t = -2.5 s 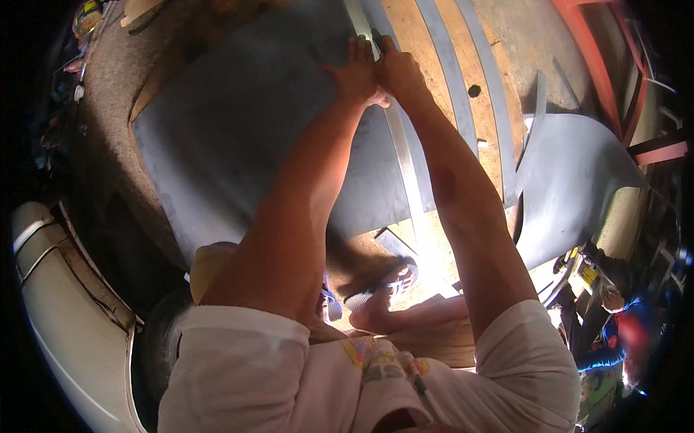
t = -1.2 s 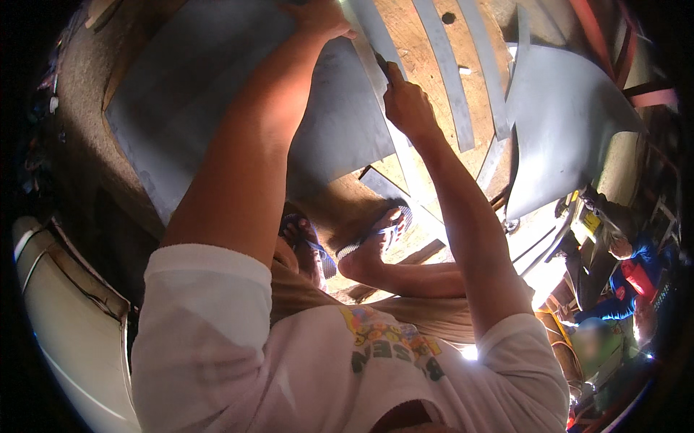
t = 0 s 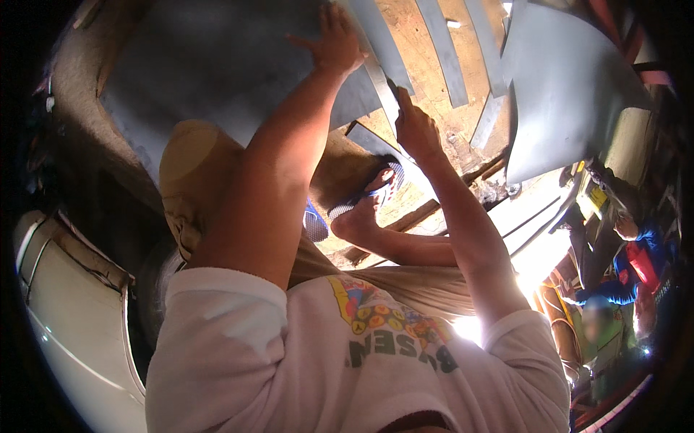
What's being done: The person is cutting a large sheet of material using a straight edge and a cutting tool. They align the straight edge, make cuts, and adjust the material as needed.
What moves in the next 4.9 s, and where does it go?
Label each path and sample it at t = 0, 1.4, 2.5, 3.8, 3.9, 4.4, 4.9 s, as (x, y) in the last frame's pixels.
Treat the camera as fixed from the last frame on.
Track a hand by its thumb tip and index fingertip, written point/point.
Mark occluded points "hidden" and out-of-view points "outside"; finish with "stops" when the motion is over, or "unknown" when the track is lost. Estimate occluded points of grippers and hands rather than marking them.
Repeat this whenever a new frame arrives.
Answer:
long steel ruler: (367, 56) outside stops
utility knife: (394, 91) hidden (470, 65) stops
narrow gray sheet strip: (386, 45) outside (373, 4) (460, 199) (461, 205) (373, 36) (386, 17)
left hand: (363, 49)/(341, 9) outside outside outside outside outside (274, 38)/(243, 17)
right hand: (403, 116)/(402, 90) outside outside (500, 236)/(492, 233) (498, 205)/(486, 198) (577, 194)/(602, 169) (521, 212)/(532, 187)

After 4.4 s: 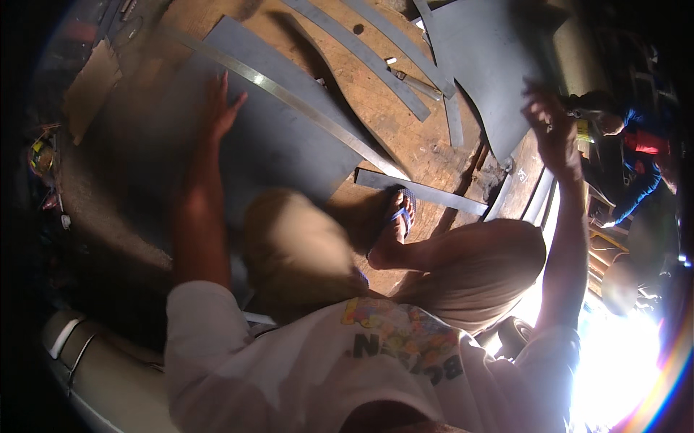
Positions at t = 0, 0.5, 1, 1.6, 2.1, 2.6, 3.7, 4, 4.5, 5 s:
narrow gray sheet strip: (336, 92) (338, 75) (338, 75) (338, 75) (338, 75) (338, 75) (315, 61) (305, 53) (279, 60) (276, 70)
left hand: (246, 94)/(224, 71) (261, 127)/(230, 118) (256, 130)/(226, 121) (266, 125)/(236, 116) unknown
right hand: (525, 109)/(526, 79) (500, 153)/(496, 131) (364, 110)/(366, 104) (396, 83)/(399, 74) (412, 140)/(424, 127) (400, 165)/(429, 147) (363, 126)/(373, 107) (354, 109)/(359, 89) (312, 91)/(315, 72) (302, 105)/(306, 81)

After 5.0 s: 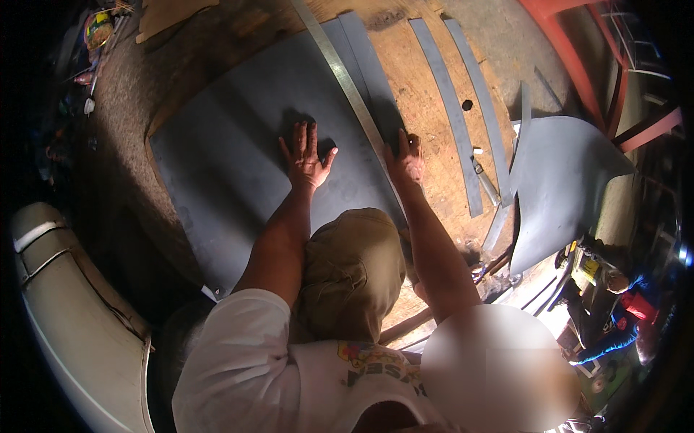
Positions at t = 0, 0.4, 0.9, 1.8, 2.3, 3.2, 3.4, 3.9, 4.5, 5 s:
narrow gray sheet strip: (384, 104) (390, 129) stops
left hand: (335, 148)/(313, 123) (334, 148)/(310, 122) (334, 143)/(312, 117) (324, 140)/(305, 117) (328, 139)/(305, 113) (405, 174)/(408, 133) (455, 227)/(459, 184) (433, 312)/(457, 270) (429, 315)/(454, 269) (428, 299)/(448, 255)
right hand: (386, 148)/(402, 129) (415, 197)/(441, 182) (409, 238)/(425, 226) (397, 207)/(409, 196) (439, 187)/(452, 182) (465, 156)/(463, 144) (449, 142)/(447, 127) (456, 151)/(459, 141) (443, 144)/(451, 141) (452, 144)/(456, 136)

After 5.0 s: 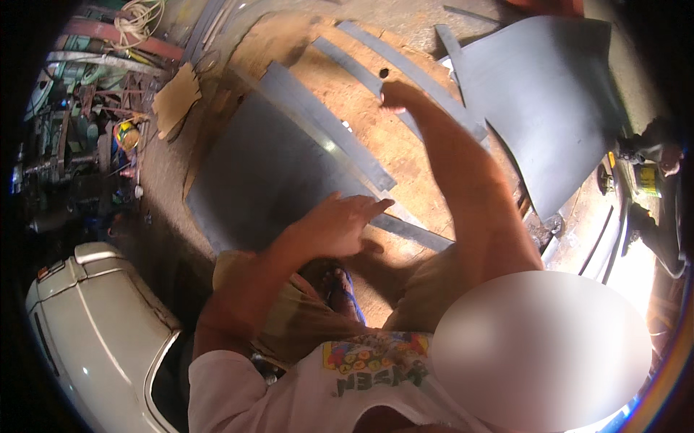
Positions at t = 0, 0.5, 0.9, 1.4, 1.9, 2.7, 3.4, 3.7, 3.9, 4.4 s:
long steel ruler: (323, 141) (323, 141) (324, 158) (324, 153) (324, 157) (327, 156) (311, 159) (307, 153) (298, 145) (295, 138)
narrow gray sheet strip: (332, 124) (332, 124) (332, 124) (332, 124) (332, 124) (332, 124) (322, 137) (324, 137) (314, 128) (318, 128)
small white packet: (347, 127) (347, 127) (333, 132) (334, 119) (331, 131) (319, 102) stops
left hand: (370, 253)/(378, 202) (340, 183)/(322, 159) (327, 140)/(329, 129) (330, 122)/(332, 114) (328, 133)/(330, 125) (313, 115)/(293, 109) (348, 170)/(313, 156) (347, 165)/(317, 148) (342, 155)/(318, 138) (318, 228)/(312, 203)
right hand: (374, 115)/(378, 108) (402, 204)/(410, 189) (393, 227)/(397, 217) (399, 232)/(403, 221) (391, 232)/(395, 218) (397, 222)/(402, 207) (382, 240)/(388, 216) (376, 219)/(381, 194) (362, 201)/(366, 172) (399, 218)/(392, 200)

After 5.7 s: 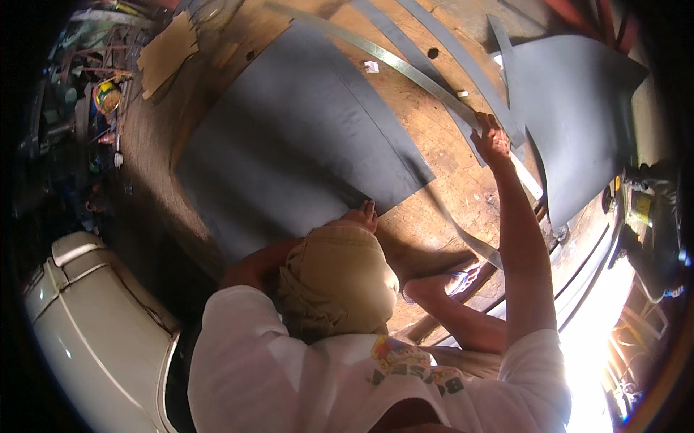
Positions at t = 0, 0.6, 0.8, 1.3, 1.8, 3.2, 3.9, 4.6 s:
long steel ruler: (418, 77) (429, 100) (429, 100) (429, 100) (409, 81) (427, 81) stops
narrow gray sheet strip: (428, 69) (442, 97) (442, 97) (442, 97) (423, 69) (434, 80) stops
left hand: (371, 223)/(369, 211) (358, 71)/(330, 49) (355, 67)/(325, 50) stops
right hand: (467, 133)/(474, 112) (416, 204)/(432, 189) (412, 187)/(429, 171) (418, 188)/(433, 173) (422, 99)/(439, 88) (414, 193)/(435, 179) (420, 193)/(437, 181) (420, 193)/(438, 181)

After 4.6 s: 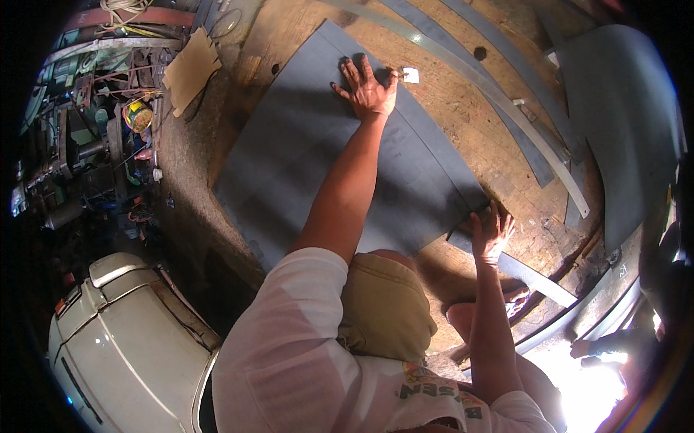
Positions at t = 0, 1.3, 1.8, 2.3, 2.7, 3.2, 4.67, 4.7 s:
right hand: (474, 214)/(495, 201) (473, 215)/(493, 200) (475, 216)/(495, 201) (475, 216)/(495, 201) (473, 216)/(493, 201) (471, 215)/(492, 199) (522, 101)/(518, 91) (521, 101)/(517, 92)

